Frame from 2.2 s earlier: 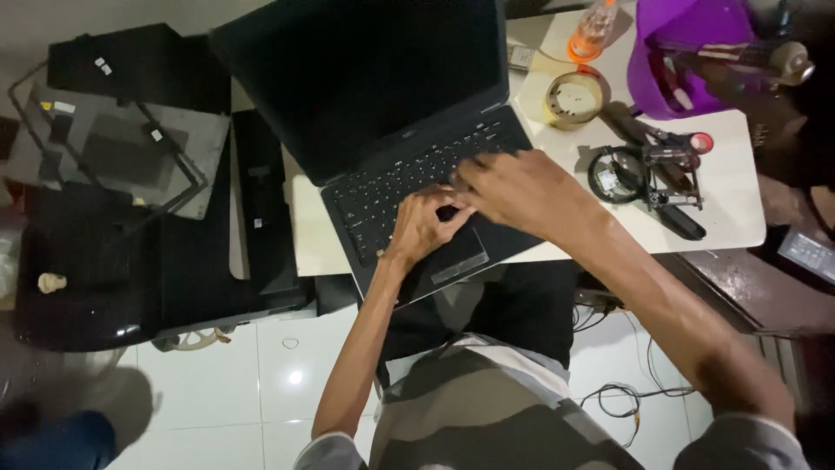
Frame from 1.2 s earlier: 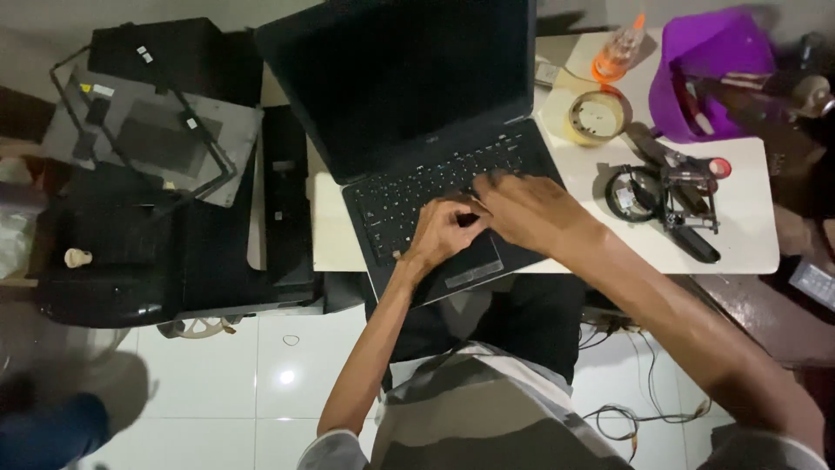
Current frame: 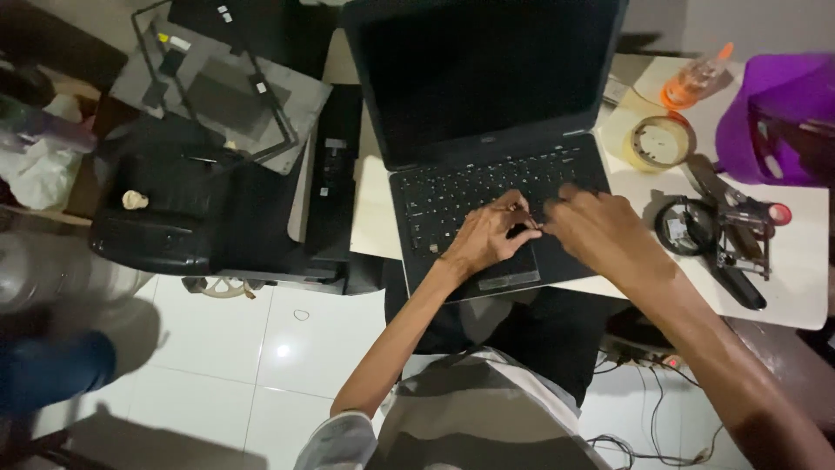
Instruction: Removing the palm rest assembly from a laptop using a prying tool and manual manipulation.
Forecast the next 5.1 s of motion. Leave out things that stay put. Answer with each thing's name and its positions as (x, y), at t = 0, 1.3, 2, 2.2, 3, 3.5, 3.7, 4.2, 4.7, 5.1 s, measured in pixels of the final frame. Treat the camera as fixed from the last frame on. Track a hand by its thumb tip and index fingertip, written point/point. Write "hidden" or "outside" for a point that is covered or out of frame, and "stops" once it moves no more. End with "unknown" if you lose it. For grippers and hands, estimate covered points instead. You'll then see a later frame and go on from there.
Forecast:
small orange-handled screwdriver: (544, 226) (546, 228) (585, 238) (590, 239) (616, 223) (638, 225) (644, 223) (644, 228) (655, 221) (642, 216)
left hand: (539, 235)/(532, 227) (532, 239)/(533, 229) (527, 234)/(530, 229) (536, 231)/(536, 228) (530, 235)/(528, 232) (623, 172)/(613, 164) (660, 138)/(652, 136) (643, 143)/(640, 136) (626, 136)/(620, 135) (562, 180)/(552, 153)
right hand: (559, 228)/(560, 220) (558, 224)/(562, 224) (582, 244)/(583, 235) (585, 246)/(589, 235) (621, 225)/(616, 216) (641, 226)/(637, 218) (651, 225)/(644, 217) (650, 225)/(644, 217) (660, 222)/(650, 214) (645, 216)/(635, 208)

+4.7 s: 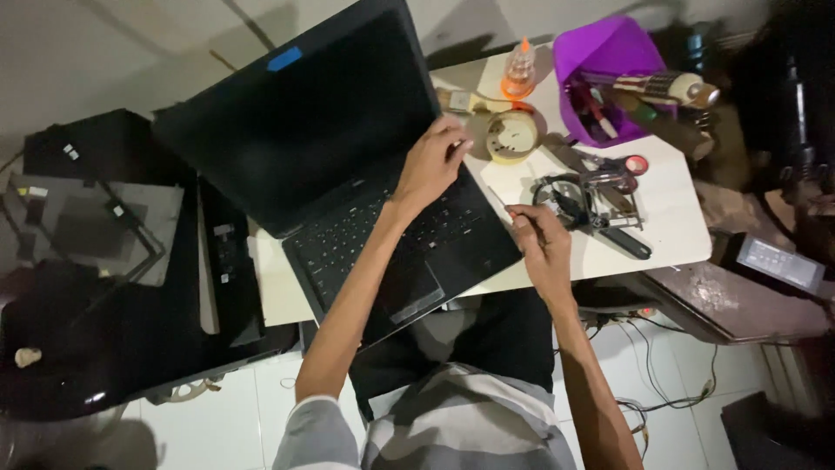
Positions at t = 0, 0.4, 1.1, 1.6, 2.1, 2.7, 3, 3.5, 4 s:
black Dell laptop: (348, 175) (348, 175) (348, 175) (348, 175) (348, 175) (349, 197) (350, 189) (312, 191) (317, 198)
small orange-handled screwdriver: (517, 214) (507, 212) (501, 212) (512, 206) (511, 205) (499, 207) (508, 207) stops
left hand: (473, 142)/(471, 142) (435, 199)/(419, 176) (435, 184)/(422, 177) (422, 191)/(415, 169) (304, 262)/(275, 241) (264, 231)/(274, 222) (261, 223)/(263, 215) (206, 254)/(220, 244) (209, 267)/(213, 256)
right hand: (519, 214)/(511, 208) (507, 212)/(500, 206) (499, 212)/(496, 207) (515, 209)/(507, 204) (515, 206)/(506, 209) (483, 202)/(492, 206) (488, 201)/(500, 209) (493, 198)/(490, 208) (495, 196)/(493, 213)

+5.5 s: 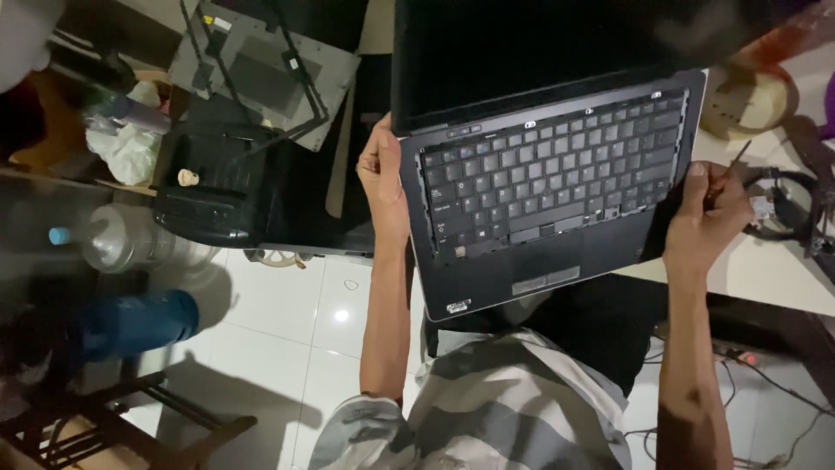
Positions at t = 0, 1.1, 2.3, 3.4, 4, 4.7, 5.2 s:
black Dell laptop: (545, 125) (512, 119) (516, 92) (539, 93) stops
small orange-handled screwdriver: (724, 174) (713, 178) (700, 174) (717, 173) (621, 166) (667, 187) (660, 186)
left hand: (386, 136)/(413, 147) (379, 126)/(376, 106) (411, 103)/(416, 90) (445, 100)/(432, 62) (628, 166)/(632, 170) (619, 181)/(631, 161) (628, 188)/(633, 178)
right hand: (703, 164)/(697, 203) (699, 163)/(688, 184) (687, 167)/(681, 170) (705, 179)/(708, 158) (615, 188)/(632, 173) (682, 187)/(687, 168) (684, 188)/(686, 175)

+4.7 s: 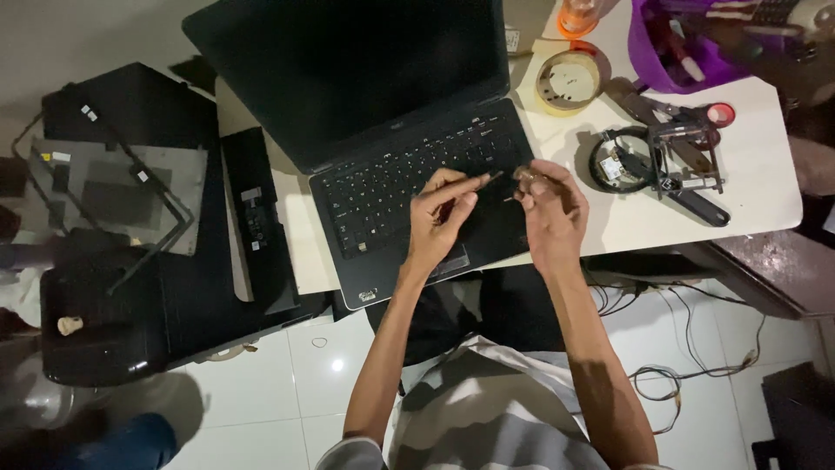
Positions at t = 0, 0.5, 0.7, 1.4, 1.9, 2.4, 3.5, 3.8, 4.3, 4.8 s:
small orange-handled screwdriver: (522, 187) (514, 189) (500, 204) (550, 148) (554, 141) (550, 145) (541, 127) (543, 134) (492, 141) (547, 131)
left hand: (477, 197)/(480, 176) (488, 201)/(487, 191) (492, 212)/(484, 196) (481, 163)/(480, 144) (505, 164)/(485, 119) (508, 166)/(485, 123) (521, 162)/(478, 123) (517, 165)/(479, 125) (501, 161)/(481, 126) (519, 163)/(489, 120)
right hand: (533, 184)/(532, 165) (536, 183)/(534, 170) (507, 199)/(504, 194) (568, 141)/(563, 137) (563, 137)/(562, 126) (545, 136)/(559, 136) (538, 102)/(552, 107) (548, 119)/(545, 134) (497, 150)/(500, 128) (556, 112)/(551, 120)

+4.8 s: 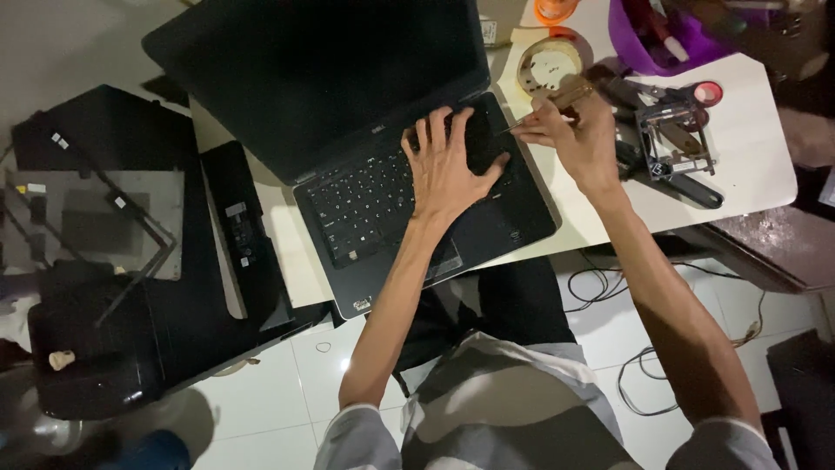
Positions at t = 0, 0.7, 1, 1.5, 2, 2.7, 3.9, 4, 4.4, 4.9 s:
small orange-handled screwdriver: (530, 121) (526, 111) (541, 114) (531, 153) (530, 174) (534, 156) (507, 148) (503, 159) (523, 162) (531, 147)
left hand: (505, 156)/(470, 114) (521, 180)/(490, 110) (504, 190)/(490, 129) (499, 198)/(495, 136) (490, 196)/(493, 144) (504, 190)/(501, 131) (474, 144)/(464, 115) (474, 143)/(464, 116) (467, 135)/(462, 115) (463, 130)/(462, 118)
right hand: (537, 102)/(533, 109) (519, 84)/(523, 99) (527, 107)/(537, 110) (523, 167)/(525, 155) (520, 185)/(515, 172) (526, 172)/(520, 163) (517, 149)/(511, 158) (510, 163)/(504, 166) (506, 157)/(511, 149) (514, 147)/(513, 140)

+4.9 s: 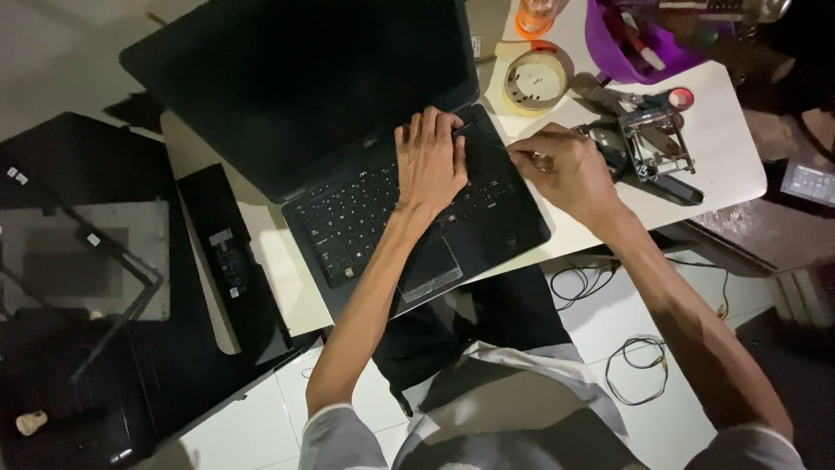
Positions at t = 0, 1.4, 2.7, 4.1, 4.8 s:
black Dell laptop: (352, 142) (352, 142) (347, 148) (340, 194) (334, 209)
small orange-handled screwdriver: (530, 155) (516, 127) (546, 222) (539, 149) (523, 137)
left hand: (460, 141)/(458, 129) (458, 141)/(457, 129) (249, 163)/(225, 171) (280, 287)/(263, 281) (303, 321)/(304, 320)
right hand: (513, 156)/(511, 149) (502, 132)/(494, 124) (529, 237)/(540, 212) (531, 150)/(546, 163) (525, 136)/(522, 144)

